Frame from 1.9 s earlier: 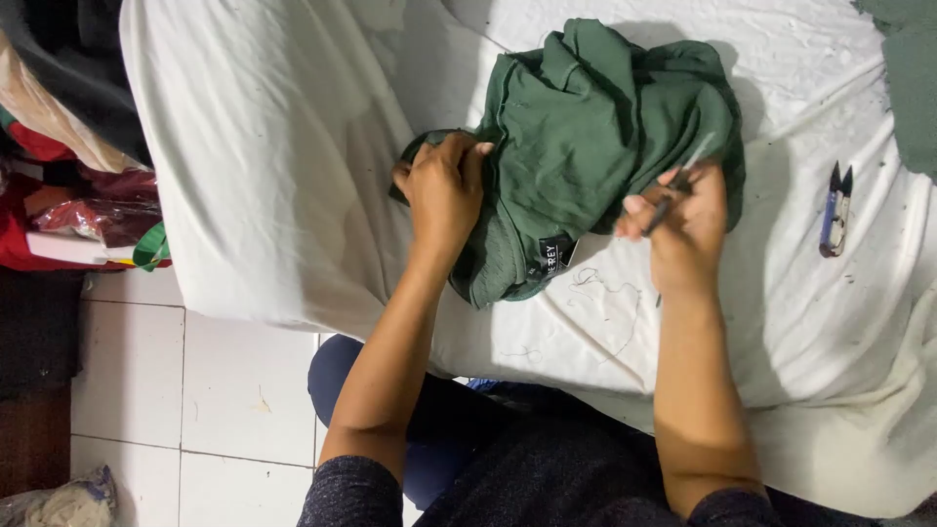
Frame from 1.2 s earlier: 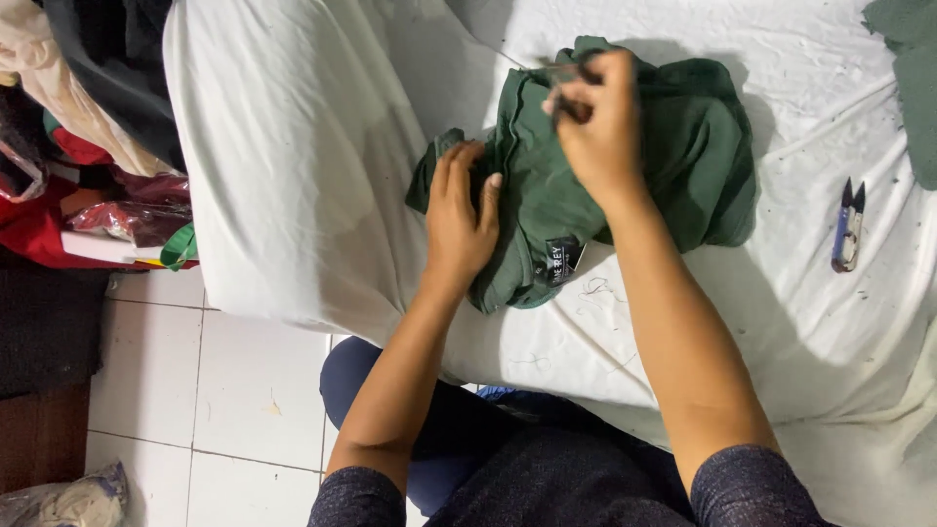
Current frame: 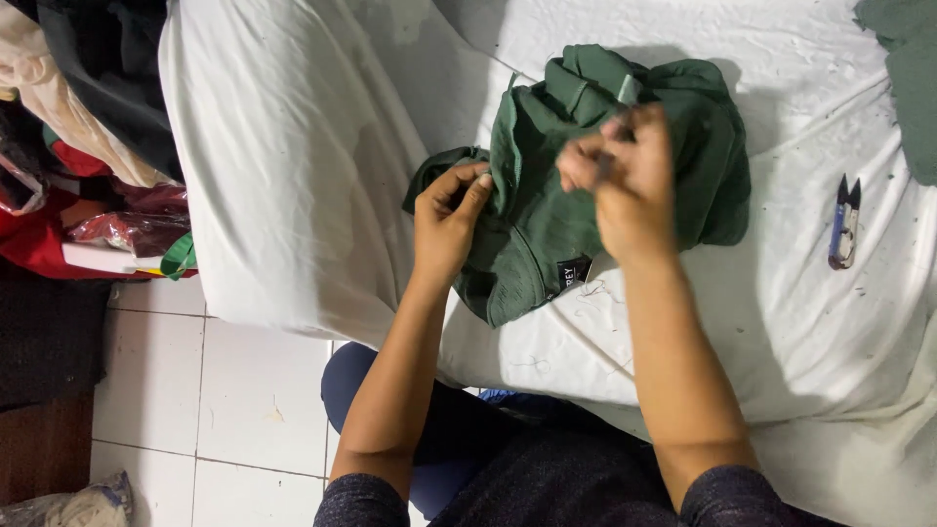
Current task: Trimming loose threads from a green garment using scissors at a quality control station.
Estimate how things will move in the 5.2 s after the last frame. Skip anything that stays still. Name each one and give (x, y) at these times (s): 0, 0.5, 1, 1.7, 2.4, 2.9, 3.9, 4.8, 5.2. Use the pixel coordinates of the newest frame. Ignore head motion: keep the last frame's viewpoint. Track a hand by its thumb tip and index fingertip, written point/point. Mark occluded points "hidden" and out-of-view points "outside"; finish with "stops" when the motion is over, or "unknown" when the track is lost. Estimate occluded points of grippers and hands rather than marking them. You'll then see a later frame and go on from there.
green garment: (571, 168) (589, 162) (579, 163) (583, 169) (581, 168) (587, 182) (592, 169) stops
black-handled scissors: (615, 135) (519, 180) (632, 185) (513, 67) (647, 230) (537, 79) (541, 171) (603, 202) (575, 167)
left hand: (486, 176)/(493, 165) (487, 178)/(499, 189) (472, 177)/(485, 193) (555, 288)/(556, 288) (498, 180)/(490, 141) (491, 197)/(498, 157) (503, 193)/(500, 169) (496, 181)/(500, 171) (489, 187)/(486, 169)
right hand: (568, 152)/(609, 124) (513, 195)/(552, 160) (589, 198)/(622, 170) (522, 102)/(542, 60) (611, 259)/(627, 215) (530, 114)/(565, 77) (517, 187)/(565, 149) (560, 214)/(616, 182) (542, 177)/(586, 156)

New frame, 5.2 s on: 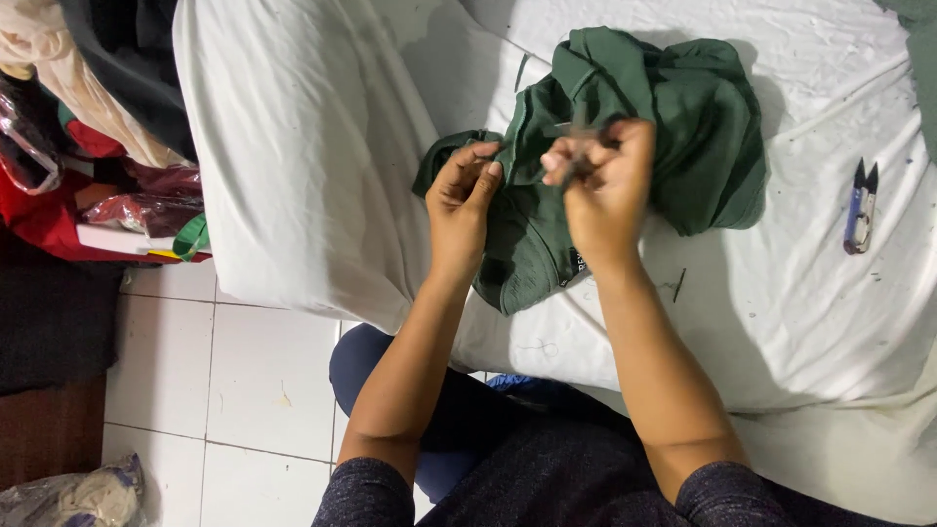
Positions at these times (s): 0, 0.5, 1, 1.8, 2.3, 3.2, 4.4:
green garment: (593, 143) (599, 142) (605, 142) (598, 165) (605, 166) (599, 164) (591, 155)
black-handled scissors: (583, 143) (521, 165) (535, 163) (636, 218) (608, 217) (612, 233) (563, 199)
left hand: (495, 165)/(493, 146) (509, 166)/(508, 153) (513, 171)/(508, 157) (470, 153)/(472, 161) (473, 166)/(478, 164) (476, 174)/(474, 157) (482, 178)/(488, 169)
right hand: (549, 154)/(594, 131) (517, 172)/(555, 146) (518, 168)/(557, 138) (620, 222)/(660, 212) (581, 227)/(625, 207) (616, 252)/(638, 227) (525, 197)/(568, 177)

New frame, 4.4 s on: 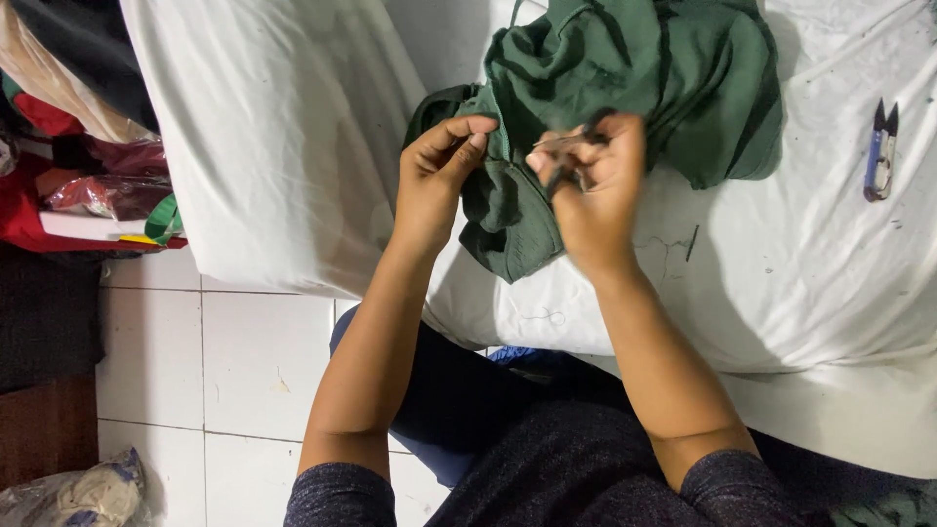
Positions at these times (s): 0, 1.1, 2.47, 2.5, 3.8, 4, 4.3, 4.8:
green garment: (600, 102) (592, 104) (597, 102) (597, 101) (593, 119) (594, 123) (558, 33) (610, 66)
black-handled scissors: (574, 151) (562, 197) (561, 195) (561, 193) (562, 23) (549, 32) outside (723, 147)
left hand: (480, 135)/(486, 124) (498, 171)/(489, 112) (502, 172)/(490, 115) (502, 173)/(490, 116) (554, 187)/(492, 160) (533, 184)/(487, 122) (413, 105)/(396, 82) (451, 139)/(444, 132)
right hand: (531, 151)/(579, 125) (578, 209)/(607, 200) (578, 213)/(604, 205) (579, 213)/(603, 206) (585, 60)/(612, 8) (575, 60)/outside outside (682, 138)/(715, 138)

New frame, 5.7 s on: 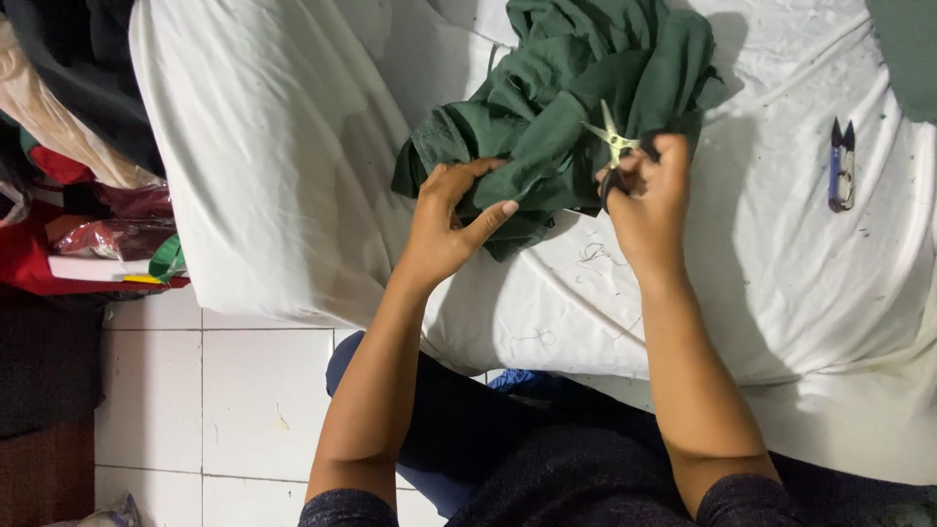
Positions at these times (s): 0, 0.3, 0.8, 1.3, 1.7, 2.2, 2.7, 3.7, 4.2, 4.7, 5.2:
black-handled scissors: (619, 146) (575, 184) (592, 180) (594, 181) (530, 192) (611, 218) (531, 207) (575, 115) (622, 172) (559, 124) (593, 168)
left hand: (508, 206)/(498, 166) (507, 199)/(511, 183) (495, 185)/(506, 200) (497, 188)/(513, 190) (500, 193)/(517, 192) (492, 182)/(508, 188) (494, 184)/(502, 200) (529, 227)/(531, 222) (509, 161)/(483, 112) (505, 155)/(490, 126) (516, 161)/(509, 141)
right hand: (603, 173)/(642, 146) (543, 187)/(587, 158) (567, 170)/(608, 163) (569, 175)/(597, 163) (532, 183)/(546, 176) (578, 209)/(618, 197) (524, 207)/(550, 190) (539, 132)/(584, 96) (579, 182)/(620, 157) (527, 130)/(566, 106) (565, 175)/(593, 155)

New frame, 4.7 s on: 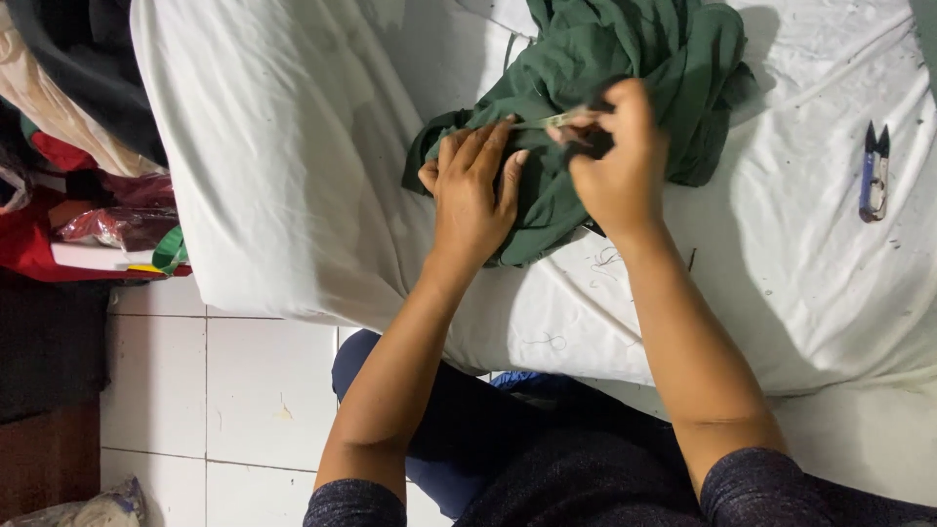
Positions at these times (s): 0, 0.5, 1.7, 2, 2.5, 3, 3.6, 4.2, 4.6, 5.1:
green garment: (583, 120) (588, 116) (583, 116) (582, 110) (600, 110) (613, 116) (604, 111) (618, 14) (579, 93) (574, 102)
black-handled scissors: (583, 120) (618, 169) (537, 67) (562, 50) (720, 251) (709, 202) (745, 154) (757, 155) (765, 156) (680, 139)
left hand: (524, 153)/(509, 120) (536, 159)/(530, 137) (540, 169)/(538, 169) (537, 166)/(535, 171) (505, 164)/(505, 176) (558, 215)/(556, 193) (570, 234)/(511, 154) (408, 47)/(402, 11) (456, 160)/(472, 140) (522, 164)/(485, 142)
right hand: (548, 126)/(591, 101) (587, 175)/(619, 155) (531, 97)/(565, 60) (545, 79)/(584, 37) (687, 286)/(693, 258) (669, 202)/(725, 170) (704, 156)/(761, 136) unknown

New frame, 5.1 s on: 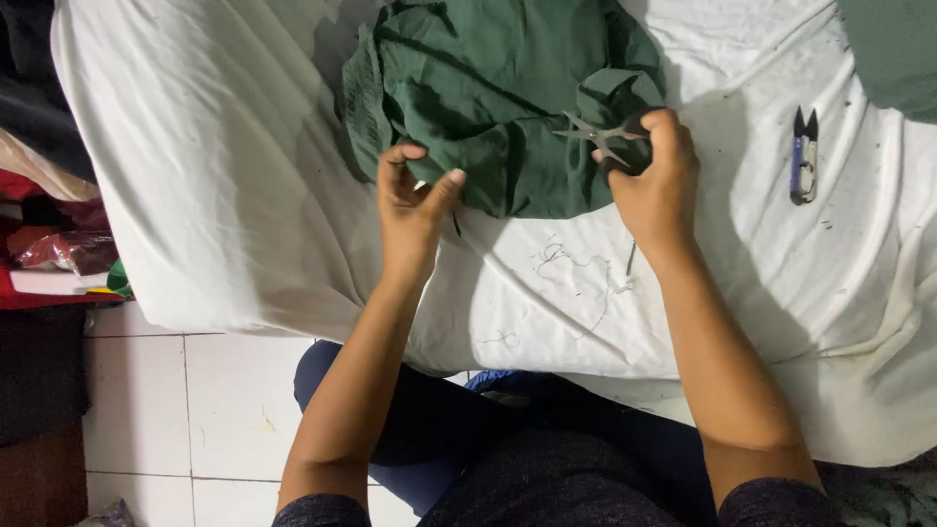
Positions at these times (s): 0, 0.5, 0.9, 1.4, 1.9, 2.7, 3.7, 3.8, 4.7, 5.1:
green garment: (501, 105) (497, 116) (498, 117) (504, 124) (504, 124) (508, 125) (505, 137) (506, 145) (507, 139) (505, 151)
black-handled scissors: (608, 136) (671, 144) (641, 146) (552, 186) (591, 238) (671, 190) (675, 173) (676, 172) (695, 174) (591, 231)
left hand: (455, 168)/(417, 149) (400, 156)/(364, 143) (465, 199)/(436, 146) (457, 184)/(420, 139) (446, 184)/(423, 139) (487, 218)/(486, 208) (543, 259)/(539, 231) (534, 246)/(535, 233) (523, 253)/(537, 247) (509, 229)/(515, 220)
right hand: (599, 153)/(638, 127) (657, 168)/(684, 143) (615, 175)/(644, 152) (556, 188)/(566, 165) (583, 258)/(578, 218) (640, 224)/(641, 185) (625, 205)/(660, 133) (622, 205)/(659, 133) (655, 186)/(694, 159) (580, 253)/(594, 220)

